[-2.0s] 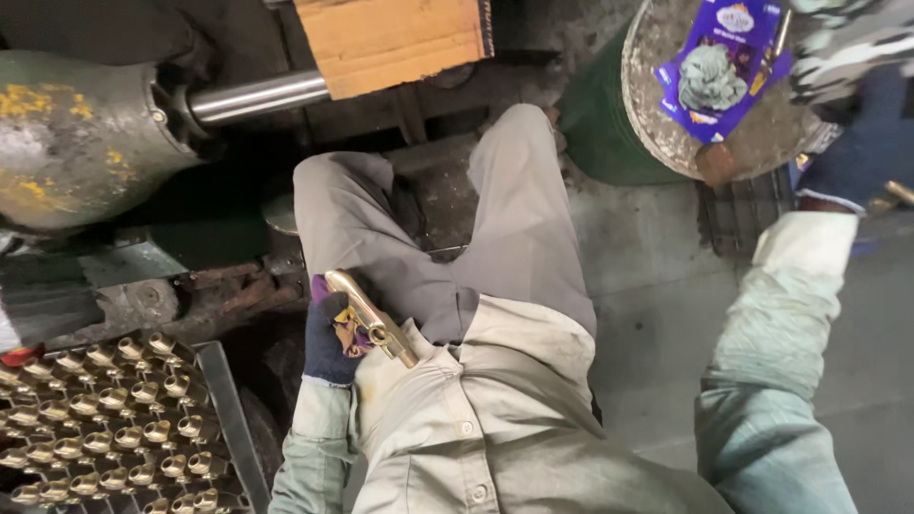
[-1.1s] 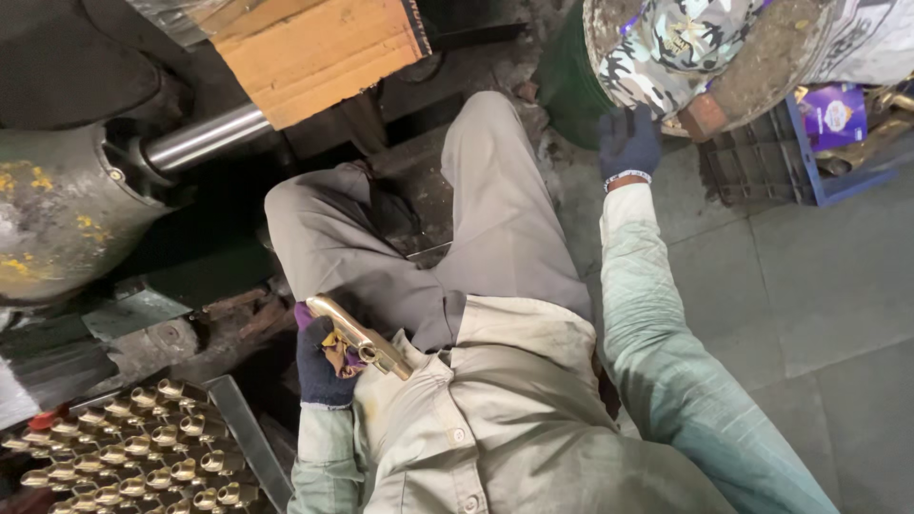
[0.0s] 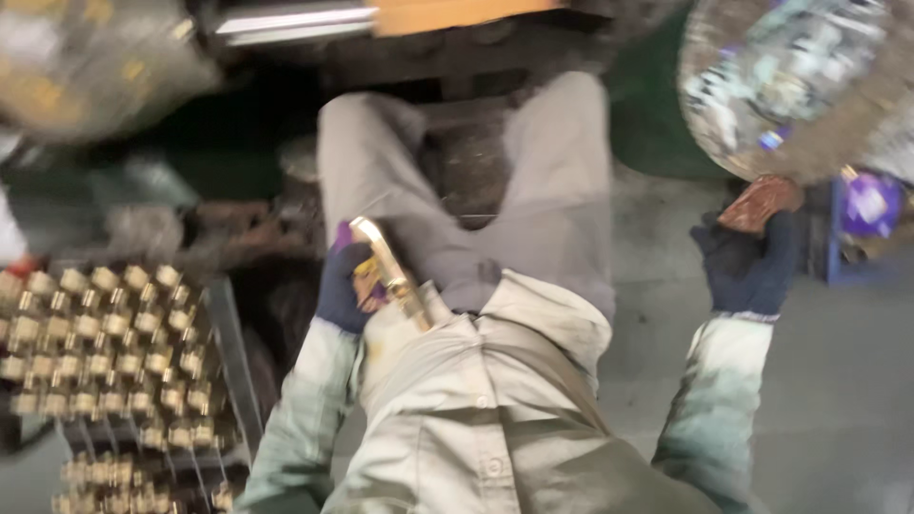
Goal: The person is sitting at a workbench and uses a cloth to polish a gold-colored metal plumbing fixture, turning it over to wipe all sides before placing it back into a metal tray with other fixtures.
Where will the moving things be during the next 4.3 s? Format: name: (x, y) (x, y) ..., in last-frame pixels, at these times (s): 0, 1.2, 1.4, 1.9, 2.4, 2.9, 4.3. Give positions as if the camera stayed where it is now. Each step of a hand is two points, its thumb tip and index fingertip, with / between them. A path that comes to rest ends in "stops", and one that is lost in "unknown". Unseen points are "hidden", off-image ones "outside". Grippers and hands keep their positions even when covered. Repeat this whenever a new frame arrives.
brass faucet body: (391, 274) (400, 271) (393, 273) (463, 241) (492, 238) (508, 244) (479, 133)
purple and yellow cloth: (361, 271) (369, 273) (362, 272) (428, 231) (455, 225) (464, 236) (462, 144)
brown polishing compound bar: (757, 204) (540, 85) (732, 123) (802, 146) (780, 167) stops
left hand: (363, 245)/(370, 229) (371, 250)/(376, 228) (365, 247)/(368, 232) (439, 211)/(440, 196) (474, 207)/(473, 194) (477, 221)/(489, 214) (476, 134)/(484, 123)
right hand: (784, 218)/(760, 198) (561, 92)/(538, 78) (722, 143)/(724, 119) (775, 154)/(791, 136) (624, 222)/(629, 196) (500, 313)/(491, 244) (460, 173)/(457, 158)

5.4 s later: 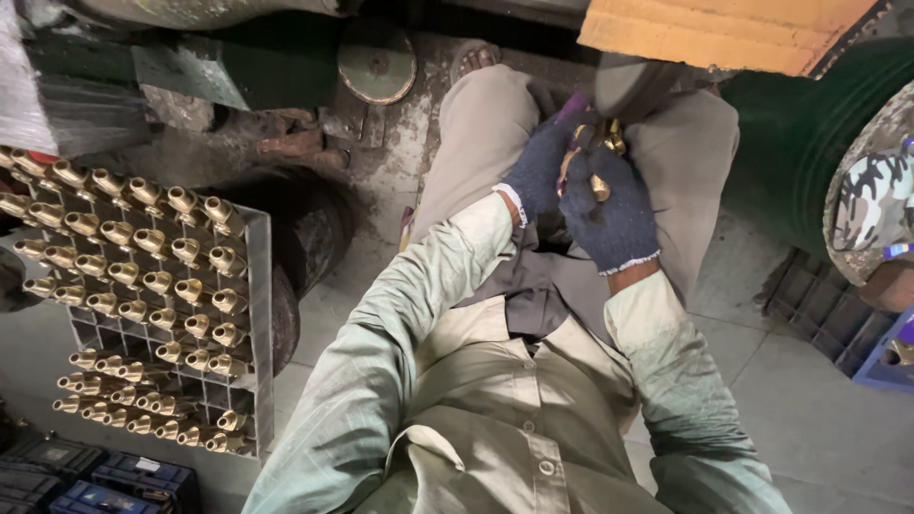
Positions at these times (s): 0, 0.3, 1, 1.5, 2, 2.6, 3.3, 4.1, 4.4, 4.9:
brass faucet body: (611, 140) (610, 137) (598, 329) (599, 335) (597, 336) (596, 177) (607, 140) (594, 293) (593, 339) (588, 331)
purple and yellow cloth: (571, 140) (574, 131) (552, 305) (552, 309) (552, 312) (556, 171) (569, 135) (544, 273) (542, 317) (544, 303)
left hand: (580, 103)/(606, 103) (583, 99)/(603, 105) (578, 304)/(599, 276) (570, 308)/(595, 277) (572, 309)/(602, 278) (572, 147)/(591, 148) (581, 106)/(597, 120) (564, 258)/(578, 243) (564, 323)/(598, 296) (560, 299)/(582, 277)
right hand: (559, 171)/(565, 160) (566, 157)/(561, 152) (539, 407)/(556, 338) (538, 417)/(559, 341) (534, 421)/(554, 340) (584, 218)/(571, 204) (592, 142)/(578, 139) (560, 364)/(556, 300) (539, 417)/(559, 338) (542, 417)/(550, 330)

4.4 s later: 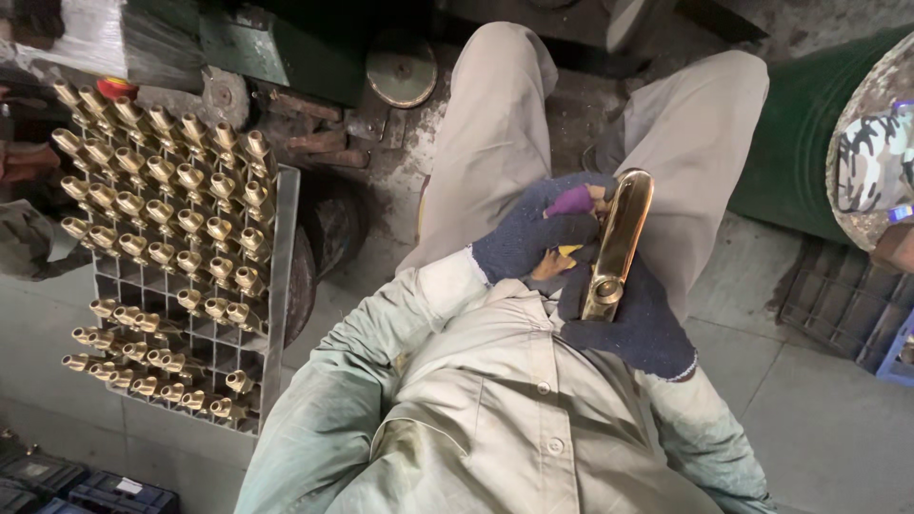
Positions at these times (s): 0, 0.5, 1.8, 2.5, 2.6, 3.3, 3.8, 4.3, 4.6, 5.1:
brass faucet body: (617, 247) (612, 239) (622, 88) (618, 114) (613, 167) (614, 245) (611, 191) (621, 96) (624, 90) (616, 208)
purple and yellow cloth: (566, 228) (566, 221) (593, 108) (585, 132) (576, 172) (567, 232) (568, 192) (585, 106) (586, 99) (566, 204)
left hand: (588, 229)/(621, 204) (583, 212)/(604, 194) (620, 109)/(617, 71) (615, 117)/(621, 102) (593, 155)/(605, 139) (593, 220)/(613, 196) (580, 179)/(600, 160) (600, 80)/(620, 76) (598, 62)/(618, 73) (586, 182)/(601, 172)
right hand: (563, 332)/(582, 256) (567, 324)/(574, 242) (600, 127)/(599, 117) (601, 161)/(599, 148) (601, 223)/(584, 180) (569, 338)/(582, 253) (583, 257)/(580, 200) (585, 149)/(585, 138) (587, 137)/(592, 128) (588, 283)/(582, 234)

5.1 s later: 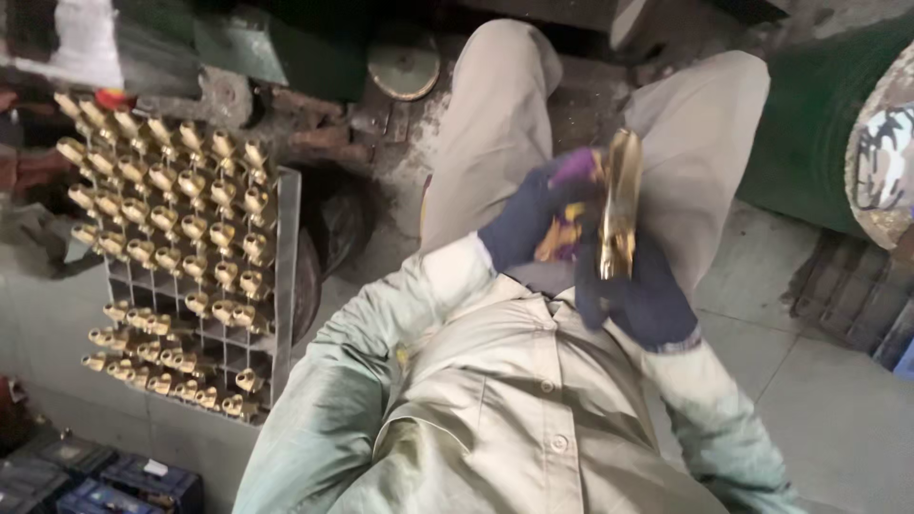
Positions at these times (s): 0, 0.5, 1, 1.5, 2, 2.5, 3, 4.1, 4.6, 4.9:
brass faucet body: (618, 211) (609, 262) (612, 265) (613, 263) (611, 230) (624, 97) (633, 93) (611, 186) (614, 263) (613, 266)
purple and yellow cloth: (567, 207) (557, 256) (561, 256) (562, 255) (567, 220) (586, 106) (590, 101) (563, 181) (557, 255) (557, 256)
left hand: (588, 184)/(603, 174) (584, 254)/(605, 222) (590, 254)/(608, 230) (590, 249)/(607, 219) (587, 209)/(610, 186) (606, 72)/(624, 77) (604, 70)/(620, 78) (576, 159)/(593, 145) (584, 252)/(601, 225) (583, 249)/(603, 222)
right hand: (590, 288)/(585, 237) (571, 344)/(572, 273) (574, 343)/(574, 280) (584, 302)/(580, 267) (585, 297)/(573, 251) (603, 120)/(594, 117) (580, 124)/(586, 123) (593, 233)/(582, 219) (575, 347)/(581, 279) (573, 344)/(574, 281)

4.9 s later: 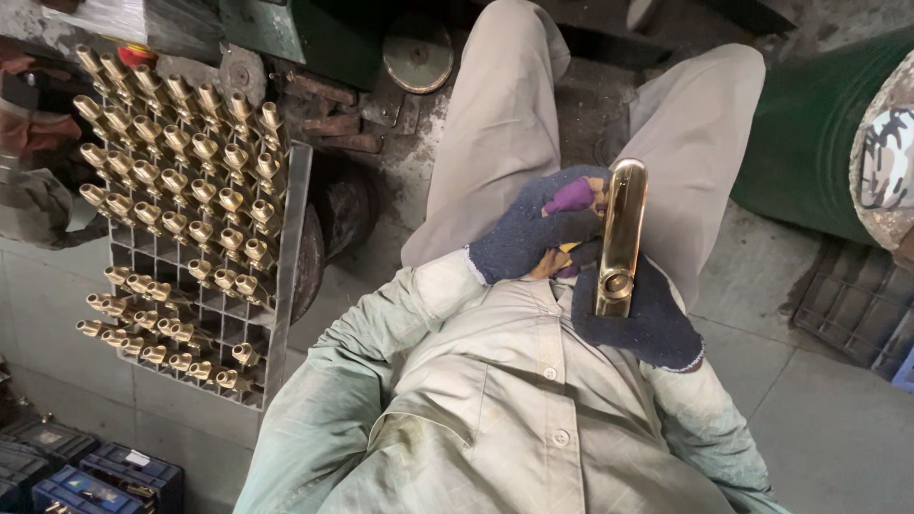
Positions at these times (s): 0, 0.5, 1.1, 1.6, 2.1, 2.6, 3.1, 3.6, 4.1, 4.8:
brass faucet body: (621, 240) (614, 243) (611, 246) (612, 242) (611, 240) (605, 243) (603, 244) (630, 231) (636, 222) (627, 181)
purple and yellow cloth: (566, 228) (563, 228) (563, 228) (564, 226) (563, 224) (562, 225) (563, 216) (536, 222) (534, 226) (522, 191)
left hand: (592, 221)/(613, 196) (581, 223)/(604, 202) (589, 217)/(615, 191) (583, 224)/(612, 193) (586, 214)/(604, 198) (569, 210)/(595, 185) (576, 195)/(598, 179) (557, 203)/(566, 199) (553, 214)/(562, 201) (554, 188)/(560, 160)
right hand: (578, 317)/(581, 258) (567, 327)/(580, 261) (567, 329)/(580, 260) (566, 326)/(578, 259) (565, 323)/(579, 252) (557, 321)/(584, 242) (564, 329)/(587, 244) (674, 284)/(669, 218) (675, 251)/(696, 217) (663, 201)/(681, 171)

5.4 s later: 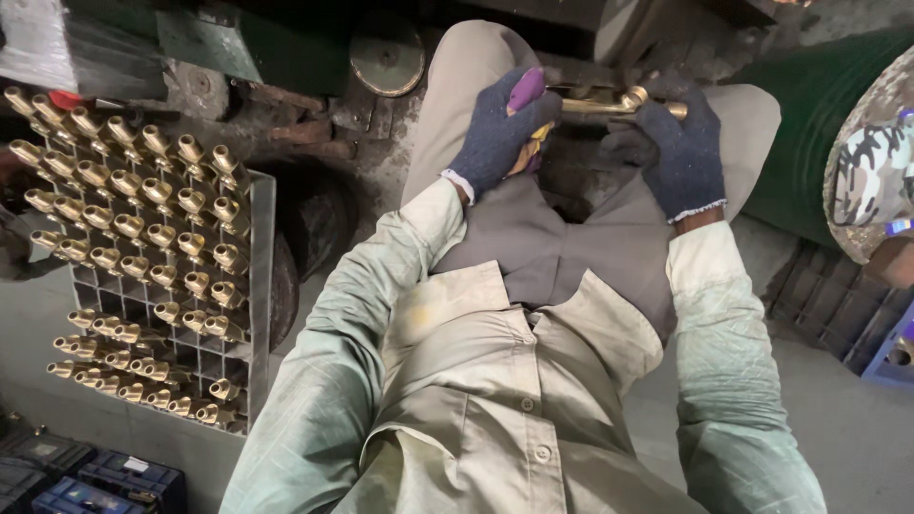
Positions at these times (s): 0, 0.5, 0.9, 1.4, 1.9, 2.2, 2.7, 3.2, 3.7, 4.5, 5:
brass faucet body: (611, 101) (612, 88) (615, 89) (612, 91) (611, 89) (616, 106) (604, 250) (610, 260) (602, 257) (595, 252) (595, 248)
purple and yellow cloth: (533, 126) (537, 112) (541, 113) (538, 110) (542, 108) (542, 122) (521, 219) (563, 206) (558, 200) stops
left hand: (552, 106)/(548, 104) (544, 114)/(563, 91) (557, 98)/(562, 90) (556, 84)/(555, 90) (557, 77)/(557, 85) (559, 82)/(561, 95) (546, 213)/(566, 170) (600, 188)/(569, 194) (591, 185)/(595, 171) (586, 179)/(593, 161) (585, 174)/(590, 165)
right hand: (650, 107)/(650, 80) (651, 90)/(650, 69) (651, 90)/(653, 77) (646, 88)/(650, 73) (649, 124)/(643, 94) (638, 132)/(642, 105) (605, 291)/(658, 261) (554, 322)/(636, 253) (551, 318)/(626, 252) (557, 321)/(594, 242) (559, 328)/(589, 239)

